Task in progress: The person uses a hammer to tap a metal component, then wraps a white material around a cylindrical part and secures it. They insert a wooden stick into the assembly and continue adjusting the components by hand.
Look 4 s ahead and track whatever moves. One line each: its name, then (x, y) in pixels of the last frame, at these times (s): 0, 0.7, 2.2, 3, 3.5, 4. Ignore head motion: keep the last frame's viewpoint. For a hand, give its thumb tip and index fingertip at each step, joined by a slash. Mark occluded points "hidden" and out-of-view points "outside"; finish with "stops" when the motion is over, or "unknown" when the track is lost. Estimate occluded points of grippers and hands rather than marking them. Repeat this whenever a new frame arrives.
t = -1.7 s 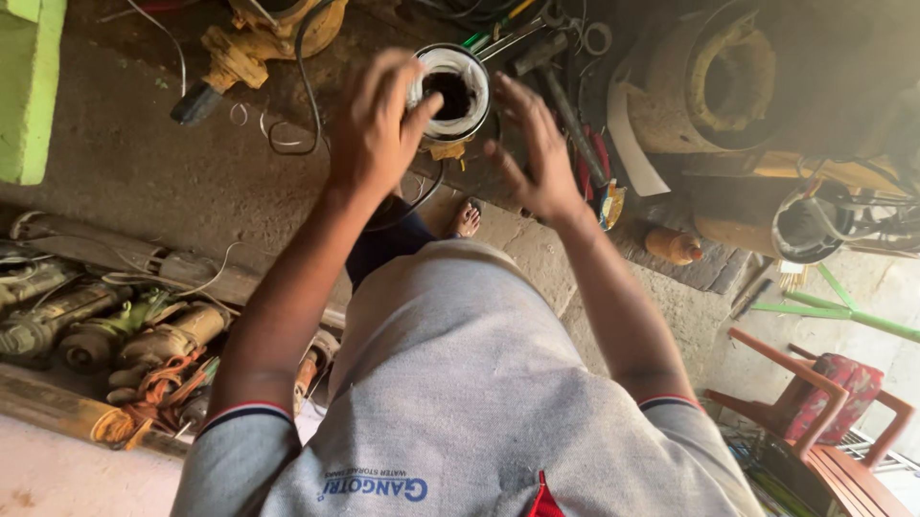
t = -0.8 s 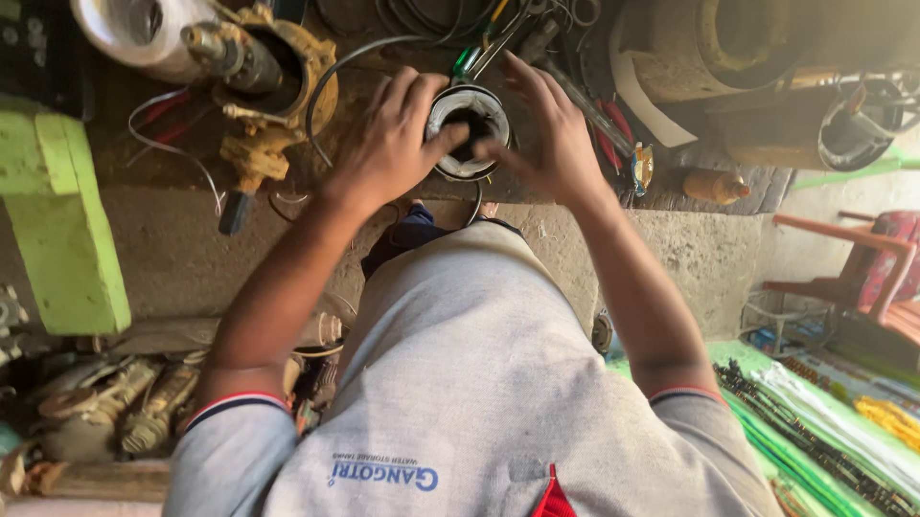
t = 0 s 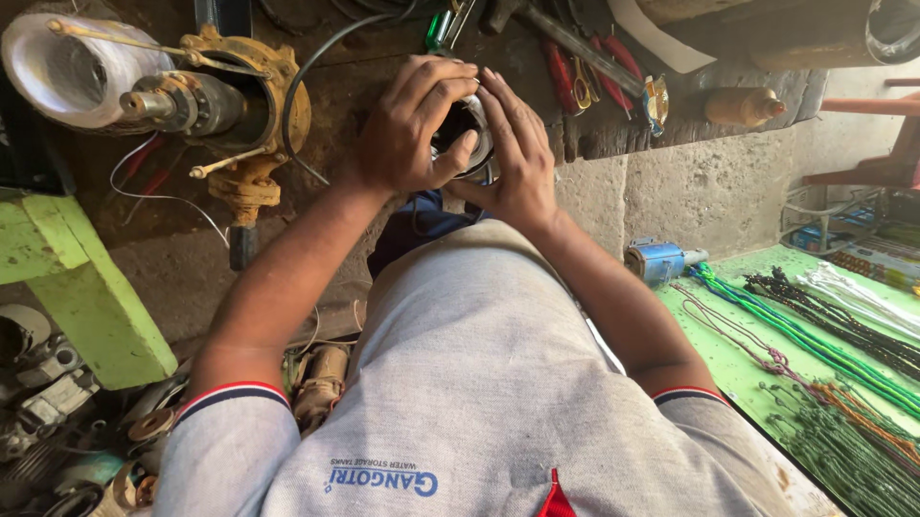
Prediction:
cylindrical motor stator with white windings: (460, 136) (452, 121) (457, 133) (453, 147) (450, 158) (394, 166)
white insulation paper strip: (654, 37) (654, 37) (654, 37) (654, 37) (599, 25) (541, 203)
left hand: (477, 133)/(470, 85) (436, 183)/(424, 160) (449, 205)/(444, 98) (452, 198)/(442, 170) (478, 213)/(461, 189) (514, 245)/(520, 219)
right hand: (447, 171)/(484, 86) (449, 190)/(448, 159) (458, 195)/(480, 93) (550, 147)/(580, 82) (608, 74)/(625, 52) (605, 234)/(578, 237)

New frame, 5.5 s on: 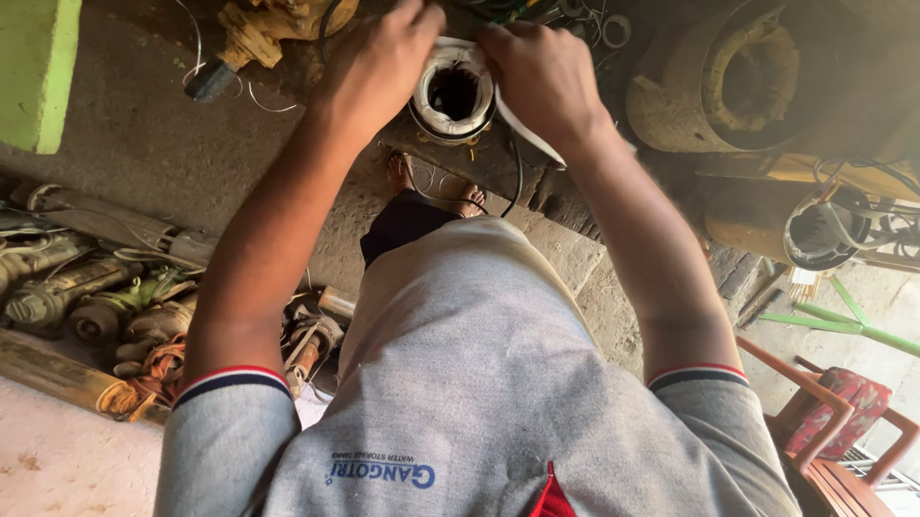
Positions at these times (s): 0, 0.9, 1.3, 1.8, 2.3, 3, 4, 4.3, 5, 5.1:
white insulation paper strip: (506, 112) (485, 119) (475, 133) (487, 119) (488, 125) (493, 119) (446, 98) (429, 100) (446, 114) (450, 118)
left hand: (422, 36)/(429, 15) (408, 47)/(395, 49) (403, 47)/(388, 60) (399, 34)/(377, 55) (370, 55)/(369, 54) (421, 88)/(416, 90) (407, 78)/(398, 68) (404, 69)/(371, 28) (408, 45)/(406, 22) (406, 45)/(406, 24)
right hand: (483, 42)/(479, 24) (510, 86)/(481, 17) (485, 130)/(481, 113) (500, 90)/(483, 54) (473, 63)/(467, 15) (516, 89)/(491, 70) (474, 106)/(482, 96) (467, 123)/(462, 89) (477, 81)/(484, 22) (481, 75)/(484, 23)

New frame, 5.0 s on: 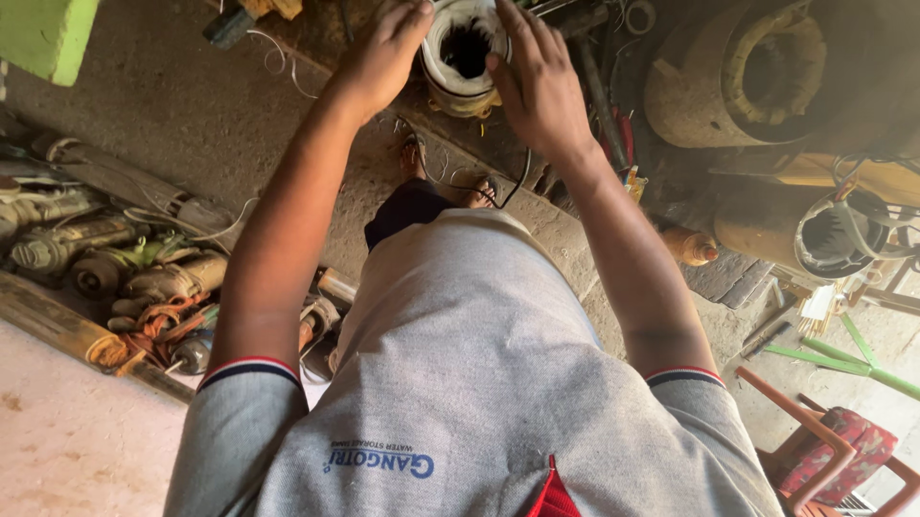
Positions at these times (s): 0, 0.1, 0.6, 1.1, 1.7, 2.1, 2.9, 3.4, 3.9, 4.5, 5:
cylindrical motor stator with white windings: (464, 59) (465, 62) (465, 64) (462, 58) (468, 72) (566, 100) (597, 63) stops
white insulation paper strip: (460, 90) (463, 94) (463, 97) (458, 97) (461, 114) (552, 142) (600, 105) stops
yellow pump housing with rotor and long bolts: (266, 9) (266, 9) (266, 9) (266, 9) (266, 9) (266, 9) (266, 9) (266, 9) outside outside outside
left hand: (427, 17)/outside (425, 17)/outside (405, 28)/outside (466, 132)/(405, 7) (471, 133)/(461, 51) (534, 152)/(528, 42) (484, 91)/(467, 52) (448, 120)/(450, 104) outside outside outside
right hand: (493, 56)/outside (497, 51)/outside (525, 20)/outside (507, 104)/(527, 19) (459, 127)/(515, 48) (536, 148)/(607, 78) (569, 168)/(636, 113) (388, 76)/(392, 33) outside outside outside

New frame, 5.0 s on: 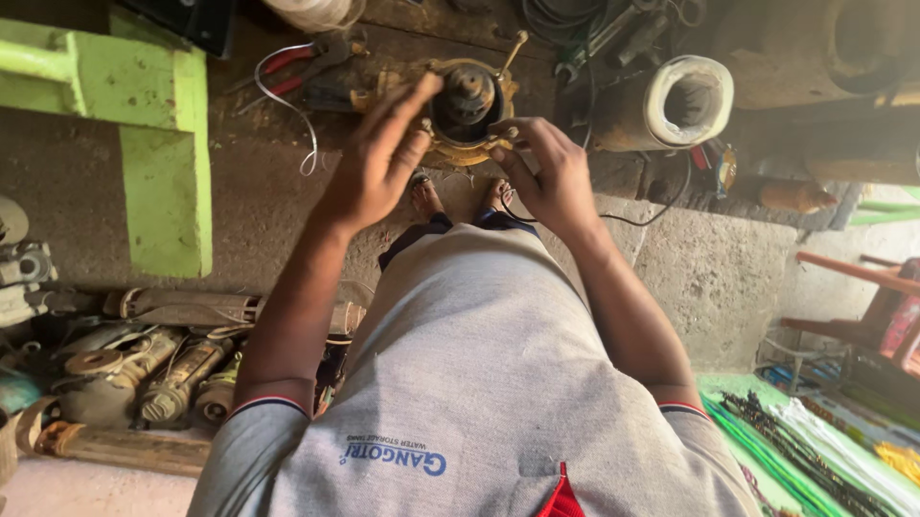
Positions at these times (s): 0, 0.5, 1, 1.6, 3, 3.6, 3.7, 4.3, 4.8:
yellow pump housing with rotor and long bolts: (464, 111) (500, 131) stops
left hand: (427, 135)/(426, 81) (449, 124)/(433, 119) (471, 136)/(472, 105) (485, 128)/(459, 88) (537, 21)/outside (562, 24)/(511, 12) (555, 22)/outside (551, 26)/(522, 20) (556, 17)/(517, 14)
right hand: (492, 150)/(501, 129) (520, 157)/(512, 136) (538, 151)/(546, 135) (543, 146)/(544, 129) (537, 54)/(541, 29) (534, 44)/(544, 39) (533, 44)/(544, 36) (534, 57)/(543, 41) (533, 55)/(548, 46)

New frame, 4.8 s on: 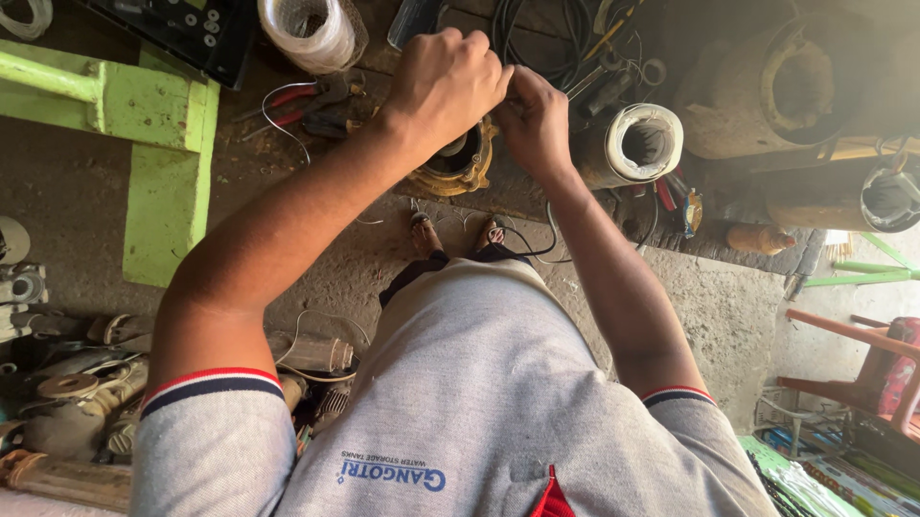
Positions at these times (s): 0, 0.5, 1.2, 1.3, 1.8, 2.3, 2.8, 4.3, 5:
left hand: (509, 67)/(475, 64) (510, 70)/(476, 71) (501, 87)/(487, 57) (500, 87)/(484, 65) (512, 60)/(474, 82) (513, 67)/(505, 43) (497, 73)/(479, 67) (493, 86)/(486, 64) (479, 51)/(461, 51)
right hand: (492, 99)/(504, 91) (496, 101)/(504, 90) (499, 104)/(499, 91) (498, 105)/(502, 93) (498, 121)/(492, 98) (486, 125)/(487, 103) (491, 103)/(506, 83) (499, 93)/(507, 82) (484, 96)/(484, 74)

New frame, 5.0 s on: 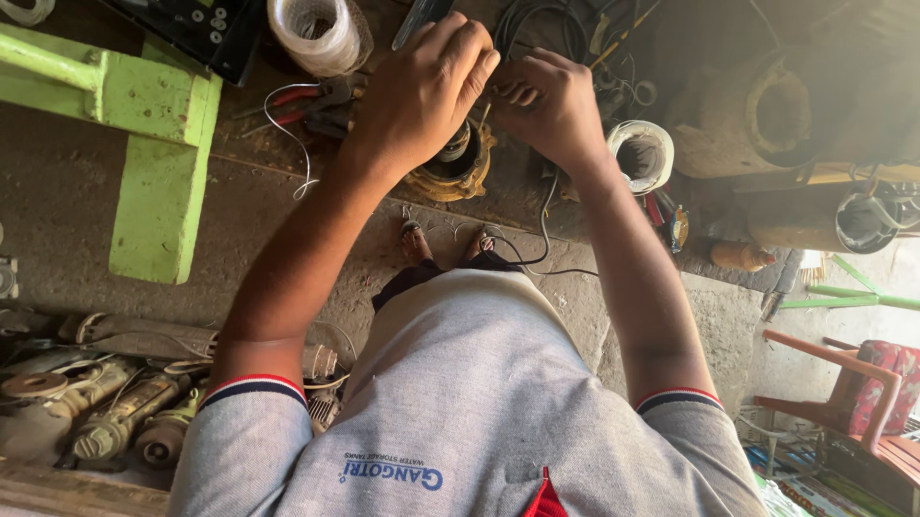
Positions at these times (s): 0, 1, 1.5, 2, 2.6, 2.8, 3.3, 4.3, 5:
left hand: (497, 55)/(479, 53) (524, 122)/(529, 124) (411, 129)/(416, 102) (443, 142)/(425, 144) (412, 154)/(421, 139) (427, 152)/(411, 149) (435, 161)/(443, 140) (425, 152)/(425, 124) (455, 148)/(453, 117)
right hand: (496, 100)/(498, 78) (535, 119)/(537, 112) (517, 162)/(511, 154) (514, 157)/(518, 151) (493, 188)/(475, 166) (484, 184)/(496, 165) (498, 190)/(506, 159) (511, 169)/(493, 160) (518, 178)/(499, 166)

